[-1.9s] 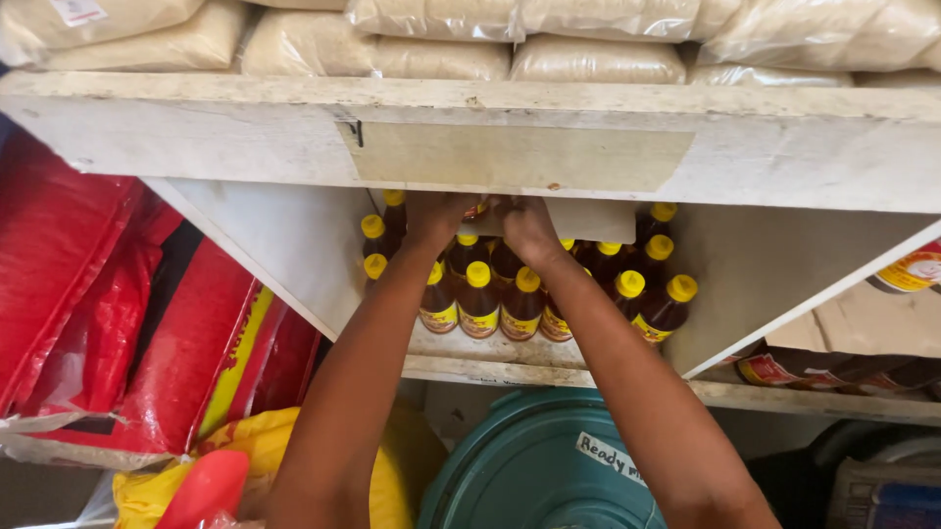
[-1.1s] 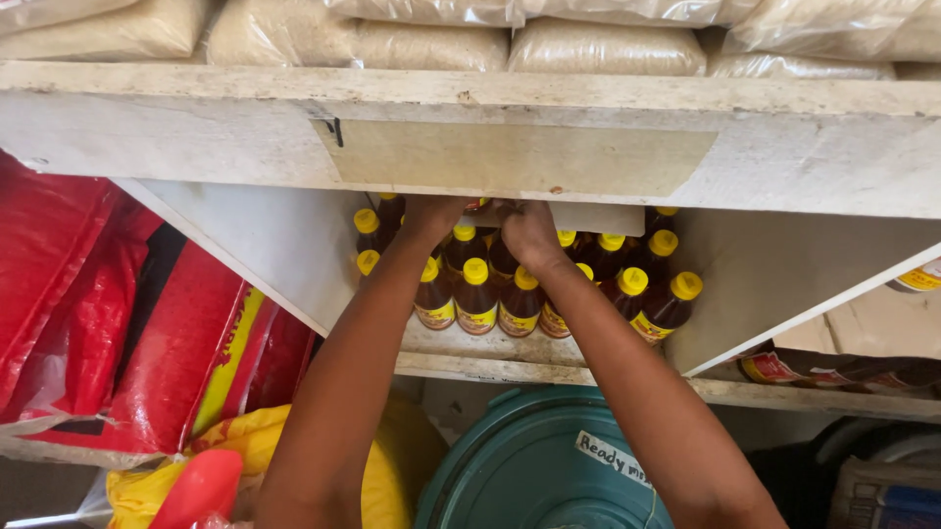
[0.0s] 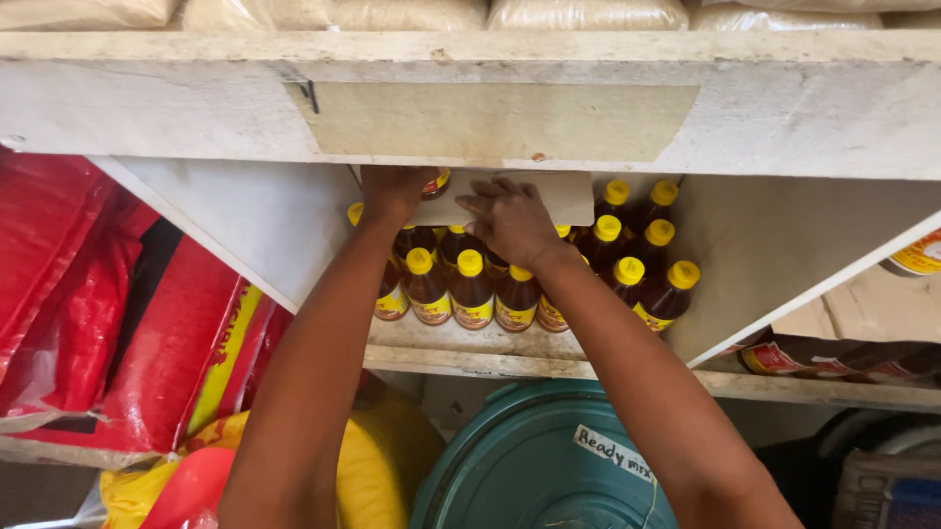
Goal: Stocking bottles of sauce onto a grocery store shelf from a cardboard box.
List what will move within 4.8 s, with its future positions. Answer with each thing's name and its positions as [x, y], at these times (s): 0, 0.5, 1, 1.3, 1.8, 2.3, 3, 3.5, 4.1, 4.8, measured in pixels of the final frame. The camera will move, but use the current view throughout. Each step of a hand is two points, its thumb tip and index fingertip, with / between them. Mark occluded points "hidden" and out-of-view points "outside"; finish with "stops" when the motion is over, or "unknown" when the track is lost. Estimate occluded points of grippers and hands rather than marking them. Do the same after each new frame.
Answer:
amber sauce bottle with yellow cap: [434, 182] [433, 171] [425, 168] hidden hidden hidden hidden hidden hidden [366, 96]
plain cardboard strip: [507, 198] [499, 191] [471, 191] [488, 166] stops
left hand: [444, 172]/[425, 147] [444, 163]/[428, 147] [441, 171]/[426, 147] [425, 190]/[397, 161] [490, 457]/[526, 439] outside outside outside unknown
right hand: [469, 231]/[458, 199] [469, 222]/[455, 187] [492, 190]/[492, 161] [475, 245]/[470, 210] outside outside outside outside unknown

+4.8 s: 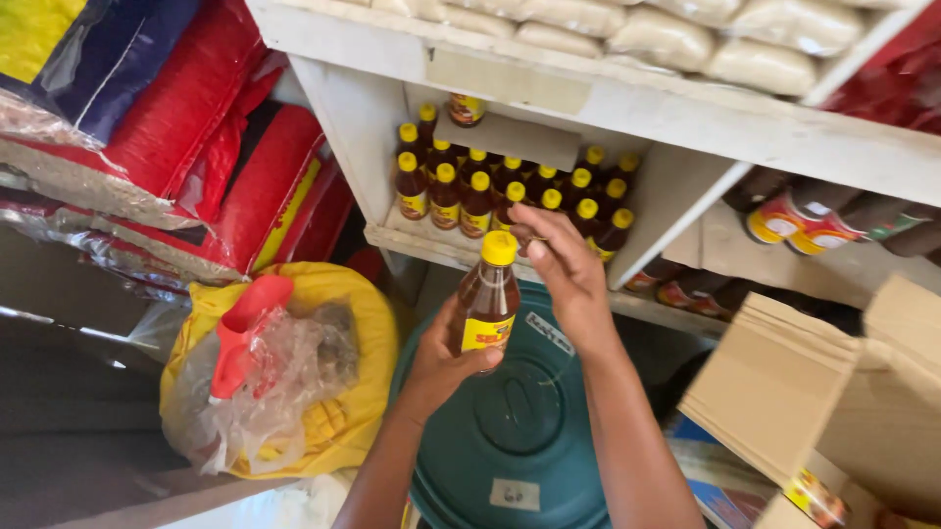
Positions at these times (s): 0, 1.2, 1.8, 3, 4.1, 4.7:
amber sauce bottle with yellow cap: [488, 306] [463, 259] [477, 259] [461, 240] [514, 164] [538, 128]
left hand: [499, 355]/[485, 290] [426, 266]/[455, 265] [432, 269]/[452, 254] [477, 277]/[459, 243] [516, 201]/[506, 168] [510, 141]/[507, 113]
right hand: [529, 246]/[517, 211] [495, 287]/[501, 260] [447, 267]/[484, 236] [491, 243]/[481, 222] [513, 198]/[526, 165] [525, 129]/[551, 111]

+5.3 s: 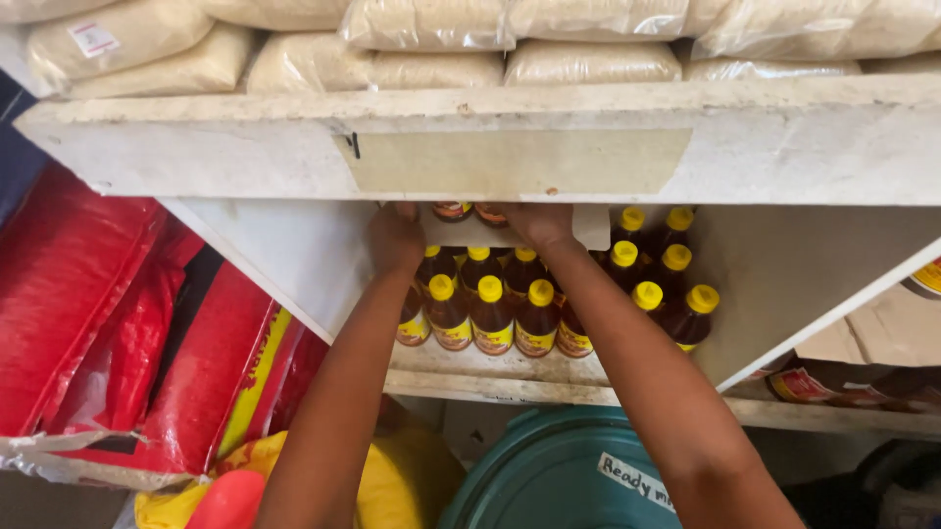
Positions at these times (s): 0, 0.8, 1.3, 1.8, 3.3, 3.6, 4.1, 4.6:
plain cardboard strip: [493, 229] [462, 238] [439, 236] [445, 227] [454, 214] [451, 217] [427, 230] hidden
amber sauce bottle with yellow cap: [493, 213] [460, 226] [441, 223] [437, 209] [429, 186] stops
left hand: [407, 203]/[407, 209] [379, 212]/[377, 220] [377, 200]/[364, 188] [377, 218]/[376, 213] [388, 238]/[389, 237] [383, 246]/[385, 231] [377, 260]/[375, 229] [476, 370]/[488, 352]
right hand: [485, 201]/[509, 170] [468, 195]/[477, 174] [443, 203]/[456, 179] [437, 201]/[456, 178] [465, 240]/[467, 214] [467, 237]/[466, 211] [472, 245]/[474, 232] [515, 384]/[503, 357]

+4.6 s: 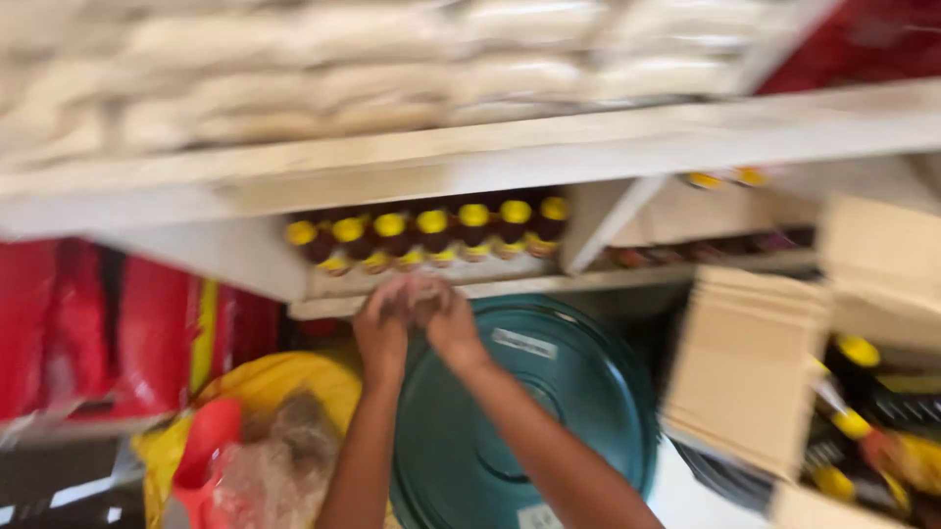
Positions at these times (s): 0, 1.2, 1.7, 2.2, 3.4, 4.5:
amber sauce bottle with yellow cap: hidden [774, 361] [940, 427] [840, 501] [400, 411] [373, 369]
left hand: [396, 296]/[402, 282] [835, 447]/[845, 420] [833, 423]/[851, 400] outside/[792, 469] [374, 444]/[372, 384] [338, 380]/[353, 345]
right hand: [427, 299]/[415, 282] [805, 415]/[817, 375] outside [900, 409]/[894, 405] [424, 462]/[424, 395] [337, 388]/[354, 338]

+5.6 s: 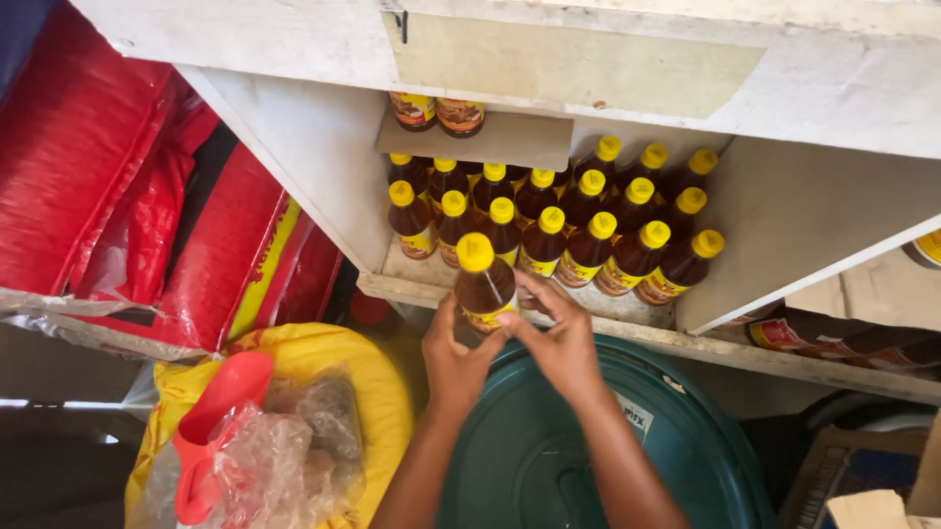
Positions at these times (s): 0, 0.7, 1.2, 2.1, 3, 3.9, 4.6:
plain cardboard strip: [473, 138] [473, 138] [473, 138] [483, 110] [472, 115] [474, 113] [464, 100]
amber sauce bottle with yellow cap: [484, 288] [495, 262] [522, 166] [521, 80] [511, 89] [512, 85] [519, 57]
left hand: [504, 322]/[466, 281] [523, 310]/[490, 271] [536, 218]/[500, 176] [467, 104]/[472, 68] [482, 110]/[487, 66] [497, 117]/[488, 73] [472, 153]/[484, 127]
right hand: [499, 321]/[515, 270] [538, 300]/[536, 274] [547, 207]/[556, 181] [512, 78]/[541, 53] [509, 92]/[535, 64] [508, 89]/[535, 74] [548, 106]/[550, 67]

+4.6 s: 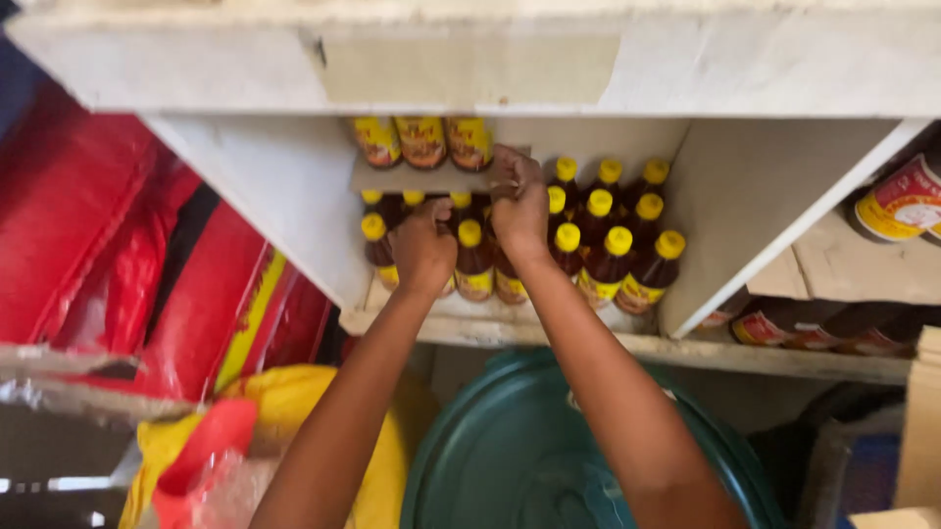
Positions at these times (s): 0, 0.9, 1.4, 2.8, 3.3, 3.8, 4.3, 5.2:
left hand: [438, 233]/[446, 207] outside outside unknown
right hand: [504, 182]/[500, 148] outside unknown

